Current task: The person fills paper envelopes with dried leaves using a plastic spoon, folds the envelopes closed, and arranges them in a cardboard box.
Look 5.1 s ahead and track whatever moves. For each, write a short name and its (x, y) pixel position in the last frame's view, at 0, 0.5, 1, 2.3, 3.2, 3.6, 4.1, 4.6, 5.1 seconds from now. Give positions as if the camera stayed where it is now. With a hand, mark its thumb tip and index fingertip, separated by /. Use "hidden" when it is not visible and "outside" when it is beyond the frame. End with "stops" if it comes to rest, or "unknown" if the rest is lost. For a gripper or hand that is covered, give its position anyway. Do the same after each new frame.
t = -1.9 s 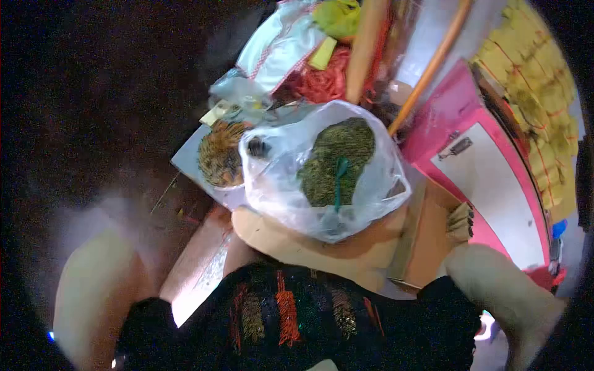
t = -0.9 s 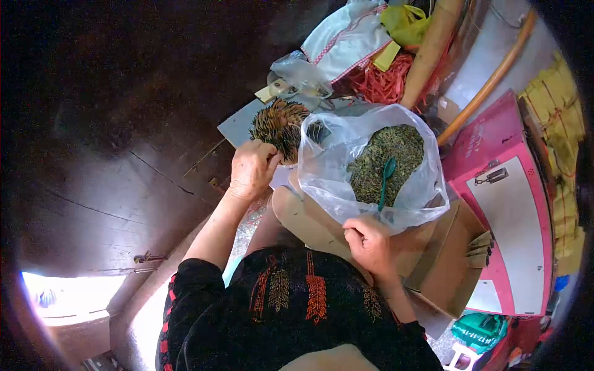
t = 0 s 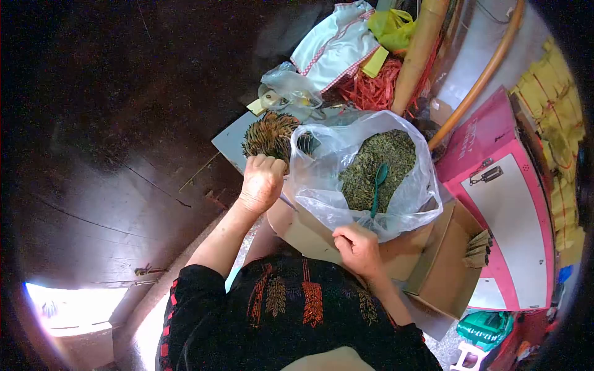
small brown paper envelope: (286, 200) (262, 154) (349, 189) (371, 218) (368, 214) (373, 208) (378, 196) (371, 194) (359, 181)
left hand: (279, 172)/(281, 169) (242, 136)/(242, 130) (339, 185)/(337, 179) (372, 241)/(378, 209) (367, 229)/(377, 190) (371, 226)/(388, 190) (364, 220)/(376, 181) (362, 213)/(374, 185) (350, 201)/(357, 173)
right hand: (340, 237)/(338, 235) (341, 235)/(339, 233) (361, 199)/(367, 174) (388, 209)/(390, 208) (374, 227)/(379, 217) (368, 232)/(365, 209) (380, 218)/(378, 197) (371, 213)/(370, 198) (397, 208)/(390, 193)

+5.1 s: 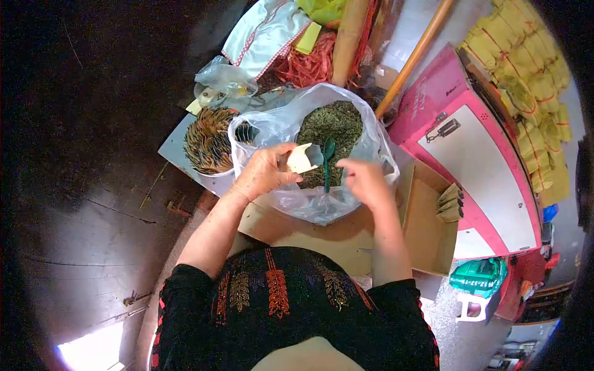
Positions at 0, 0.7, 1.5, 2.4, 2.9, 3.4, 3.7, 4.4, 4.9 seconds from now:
green plastic spoon: (328, 160) (355, 144) (351, 146) (344, 143) (346, 153) (348, 146) (340, 144) (354, 149) (335, 150)
small brown paper envelope: (303, 159) (308, 144) stops
left hand: (298, 181)/(300, 151) (302, 167)/(301, 139) (306, 164)/(300, 139) (305, 166)/(301, 143) stops
right hand: (350, 178)/(339, 165) (358, 145)/(357, 144) (365, 146)/(359, 146) (356, 145)/(352, 145) (356, 149)/(350, 150) (365, 143)/(359, 144) (350, 146)/(347, 147) (368, 148)/(362, 149) (344, 149)/(339, 152)

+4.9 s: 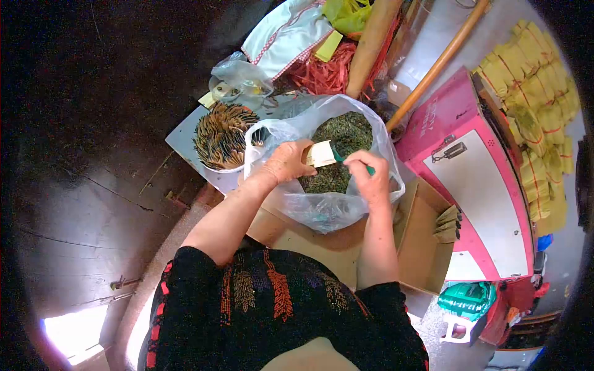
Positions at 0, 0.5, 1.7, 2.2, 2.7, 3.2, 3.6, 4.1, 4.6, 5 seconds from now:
small brown paper envelope: (321, 154) (321, 154) (332, 136) (346, 164) (445, 222) (444, 246) stops
left hand: (314, 173)/(310, 153) (314, 173)/(310, 152) (332, 160)/(326, 134) (345, 187)/(350, 160) (351, 194)/(359, 168) (354, 194)/(354, 175) (353, 197)/(355, 178) (349, 198)/(352, 179) (346, 196)/(349, 178) (344, 198)/(348, 178)
right hand: (355, 161)/(350, 163) (358, 167)/(353, 169) (339, 183)/(345, 169) (364, 167)/(367, 159) (457, 231)/(459, 228) (454, 245)/(454, 246) (453, 243)/(455, 243) (452, 241)/(454, 240) (451, 245)/(457, 240) (449, 247)/(460, 242)

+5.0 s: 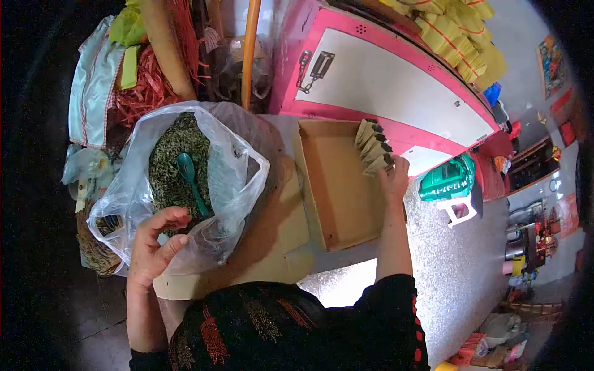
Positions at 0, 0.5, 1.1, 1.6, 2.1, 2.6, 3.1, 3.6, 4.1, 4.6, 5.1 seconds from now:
small brown paper envelope: hidden hidden hidden hidden (112, 270) (90, 278) (141, 276) (147, 280) (153, 275) (155, 250) (154, 235)
left hand: (189, 240)/(183, 213) (164, 272)/(159, 247) (94, 284)/(90, 281) (103, 277)/(96, 275) (109, 276)/(102, 268) (84, 281)/(67, 277) (129, 260)/(114, 245) (135, 251)/(124, 237) (152, 246)/(143, 233) (155, 260)/(144, 224) (168, 254)/(153, 224)
right hand: (383, 170)/(393, 157) (374, 156)/(384, 144) (289, 169)/(287, 162) (286, 172)/(283, 164) (274, 190)/(271, 187) (201, 225)/(194, 217) (143, 293)/(132, 251) (158, 282)/(150, 247) (171, 294)/(162, 268) (172, 288)/(157, 255) (169, 271)/(155, 240)

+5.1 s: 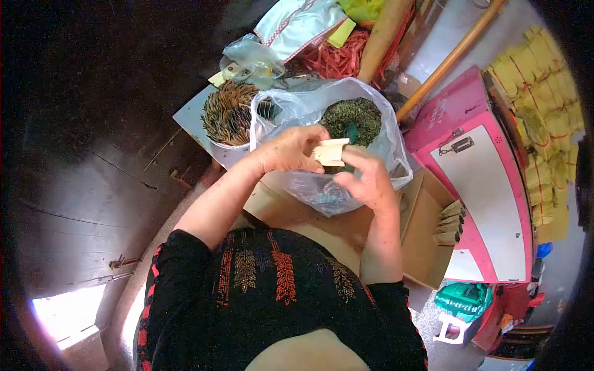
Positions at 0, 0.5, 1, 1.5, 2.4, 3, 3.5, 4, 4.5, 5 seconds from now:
green plastic spoon: (350, 134) (345, 151) (365, 144) (363, 128) (374, 140) (378, 143) (367, 143) (359, 144) (359, 140) (384, 135)
small brown paper envelope: (330, 153) (316, 142) (318, 139) (318, 138) (329, 141) (330, 142) (331, 143) (336, 138) stops
left hand: (319, 174)/(326, 146) (311, 166)/(314, 138) (313, 161)/(314, 137) (315, 160)/(313, 136) (321, 160)/(314, 136) (322, 161)/(315, 137) (322, 161)/(317, 138) (336, 156)/(332, 133) (330, 153)/(326, 130) (330, 154)/(327, 132)
right hand: (332, 183)/(333, 157) (348, 165)/(341, 154) (363, 150)/(362, 143) (371, 120)/(370, 127) (388, 136)/(384, 137) (392, 138)/(387, 139) (377, 137)/(374, 138) (352, 138)/(351, 137) (368, 134)/(367, 136) (394, 133)/(390, 132)

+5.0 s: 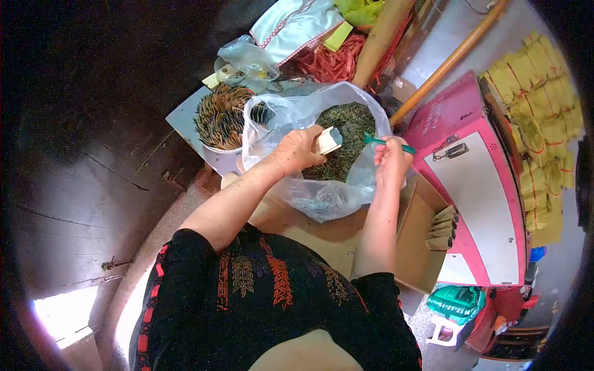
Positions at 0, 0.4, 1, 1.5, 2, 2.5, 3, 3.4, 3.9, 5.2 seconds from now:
green plastic spoon: (378, 141) (356, 143) (353, 144) (379, 146) (357, 146) (354, 149) (355, 154) (356, 157) stops
small brown paper envelope: (328, 141) (328, 142) (328, 141) (329, 141) (327, 142) (329, 137) (341, 146) (391, 191) (441, 252) (438, 248)
left hand: (324, 160)/(321, 137) (323, 160)/(320, 138) (324, 161)/(321, 136) (323, 160)/(320, 137) (323, 161)/(319, 139) (326, 157)/(322, 131) (339, 164)/(340, 135) (352, 199)/(369, 162) (347, 199)/(357, 176) (343, 198)/(356, 180)
right hand: (388, 139)/(384, 138) (353, 139)/(350, 141) (352, 141)/(349, 142) (389, 144)/(386, 143) (363, 145)/(360, 142) (366, 156)/(364, 147) (353, 155)/(355, 143) (403, 195)/(407, 191) (450, 253)/(452, 253) (446, 249)/(448, 248)

